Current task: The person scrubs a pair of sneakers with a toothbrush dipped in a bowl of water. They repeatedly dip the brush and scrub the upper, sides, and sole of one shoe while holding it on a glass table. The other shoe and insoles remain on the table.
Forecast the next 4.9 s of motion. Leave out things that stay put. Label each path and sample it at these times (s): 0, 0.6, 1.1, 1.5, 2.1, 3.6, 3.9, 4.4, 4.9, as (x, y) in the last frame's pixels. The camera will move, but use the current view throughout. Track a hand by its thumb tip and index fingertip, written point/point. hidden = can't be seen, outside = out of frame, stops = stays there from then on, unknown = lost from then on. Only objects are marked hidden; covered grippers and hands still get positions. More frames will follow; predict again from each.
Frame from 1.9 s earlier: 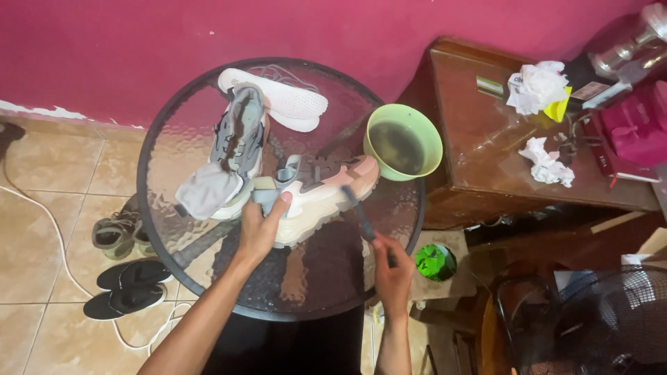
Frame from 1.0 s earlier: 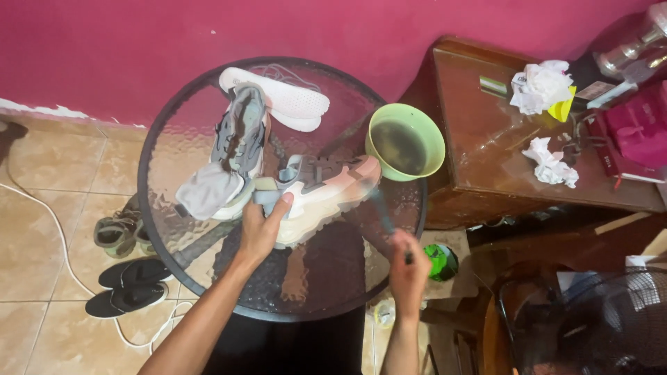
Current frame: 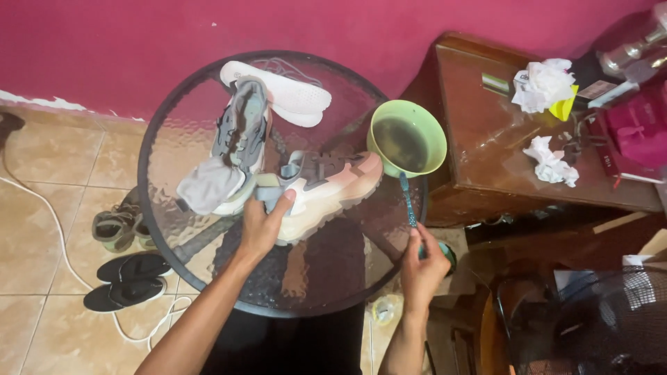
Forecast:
pink, cream and grey sneaker: (317, 194) (318, 195) (318, 195) (322, 195) (358, 228) (353, 242) stops
blue toothbrush: (411, 211) (385, 218) (432, 185) (400, 181) (414, 188) (413, 166) (423, 164) (409, 229) (437, 223)
left hand: (289, 193)/(280, 201) (289, 195)/(281, 185) (290, 199)/(280, 186) (296, 196)/(284, 180) (331, 249)/(351, 248) (339, 301)/(332, 241) (346, 303)/(328, 234) stops
right hand: (414, 232)/(417, 224) (395, 241)/(393, 231) (436, 215)/(442, 200) (398, 206)/(402, 198) (408, 208)/(409, 198) (430, 178)/(422, 176) (434, 181)/(431, 175) (421, 245)/(416, 234) (444, 241)/(443, 226)

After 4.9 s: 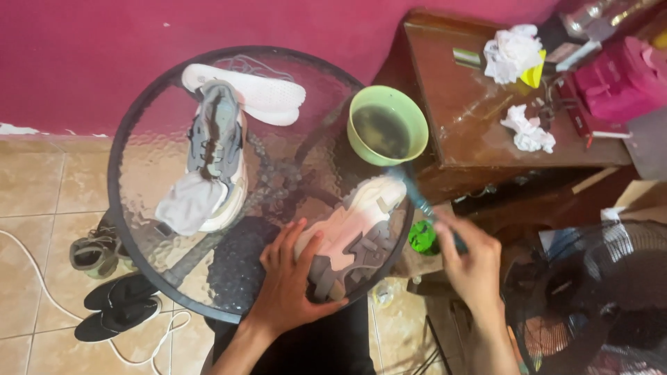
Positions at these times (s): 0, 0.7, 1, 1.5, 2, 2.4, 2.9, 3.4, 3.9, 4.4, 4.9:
blue toothbrush: (427, 210) (384, 249) (384, 237) (379, 270) (390, 266) (382, 268) (359, 281) (350, 270) (346, 280) (344, 303) (369, 271)
left hand: (348, 302)/(323, 234) (347, 299)/(304, 236) (344, 297)/(306, 238) (343, 298)/(318, 242) (345, 298)/(319, 242) (343, 292)/(315, 240) (341, 290)/(295, 242) (341, 292)/(293, 237) (340, 291)/(286, 241) (342, 296)/(286, 241) (338, 288)/(287, 240)
right hand: (436, 228)/(434, 212) (397, 267)/(381, 263) (400, 262)/(397, 244) (398, 292)/(392, 290) (407, 280)/(400, 274) (399, 283)/(388, 284) (370, 295)/(365, 285) (364, 289)/(364, 275) (357, 298)/(357, 281) (357, 317)/(355, 305) (379, 292)/(381, 283)

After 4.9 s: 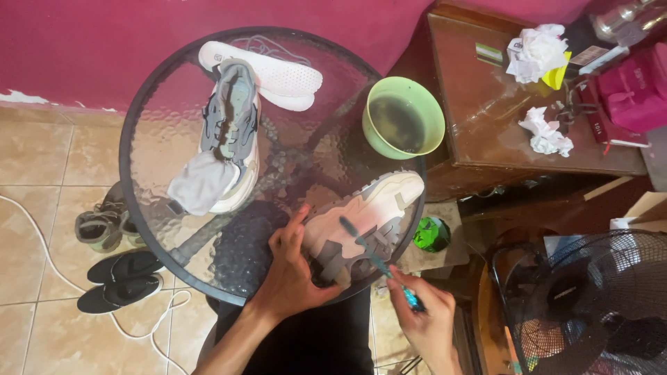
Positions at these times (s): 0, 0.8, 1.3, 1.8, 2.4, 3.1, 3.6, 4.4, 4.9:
blue toothbrush: (379, 262) (366, 292) (401, 250) (423, 147) (435, 155) (443, 157) (442, 158) (449, 220) (438, 229)
left hand: (347, 278)/(301, 226) (350, 285)/(309, 221) (346, 273)/(304, 228) (345, 280)/(329, 225) (349, 283)/(327, 225) (349, 283)/(329, 225) (345, 278)/(320, 222) stops
right hand: (389, 285)/(391, 275) (375, 309)/(373, 296) (405, 273)/(410, 262) (428, 154)/(421, 150) (453, 154)/(438, 156) (464, 157)/(450, 155) (460, 163)/(445, 160) (473, 230)/(468, 255) (447, 239)/(452, 263)

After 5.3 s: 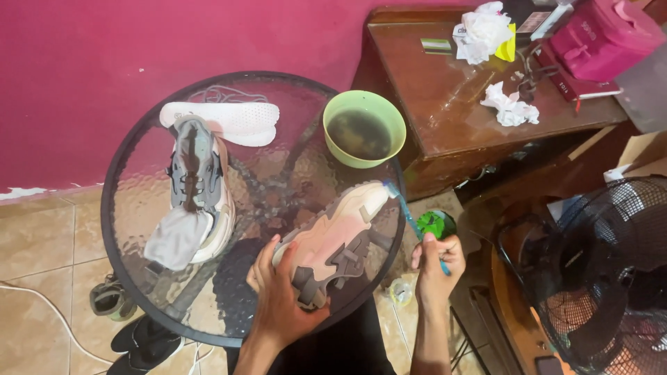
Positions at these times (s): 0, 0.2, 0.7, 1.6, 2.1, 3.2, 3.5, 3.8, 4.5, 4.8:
blue toothbrush: (417, 229) (418, 231) (415, 233) (384, 255) (404, 243) (413, 234) (421, 227) (412, 228) (415, 222) (418, 204)
left hand: (328, 302)/(296, 246) (327, 302)/(293, 246) (327, 302)/(293, 246) (325, 301)/(292, 246) (326, 302)/(292, 247) (327, 300)/(292, 245) (326, 300)/(292, 245) (327, 300)/(291, 246) (331, 299)/(285, 248) (333, 300)/(282, 247)
right hand: (426, 237)/(433, 260) (431, 238)/(439, 259) (435, 243)/(442, 263) (400, 261)/(406, 279) (423, 252)/(430, 269) (432, 240)/(440, 256) (434, 231)/(435, 245) (427, 233)/(431, 253) (430, 229)/(430, 245) (429, 213)/(423, 214)

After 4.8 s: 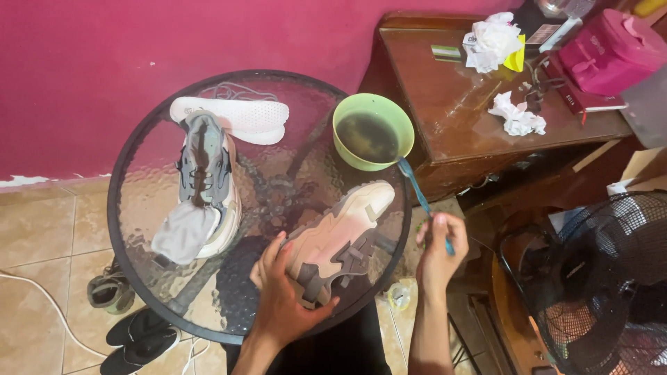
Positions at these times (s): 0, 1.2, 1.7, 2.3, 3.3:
pink, cream and grey sneaker: (337, 242) (316, 228) (305, 243) (304, 241) (299, 242)
blue toothbrush: (426, 206) (392, 159) stops
left hand: (338, 299)/(290, 244) (302, 262)/(275, 238) (266, 259)/(261, 247) (261, 256)/(252, 246) (260, 259)/(254, 243)
right hand: (437, 216)/(431, 217) (398, 169)/(394, 163) (402, 170)/(399, 163) (402, 172)/(397, 165) (397, 172)/(393, 163)

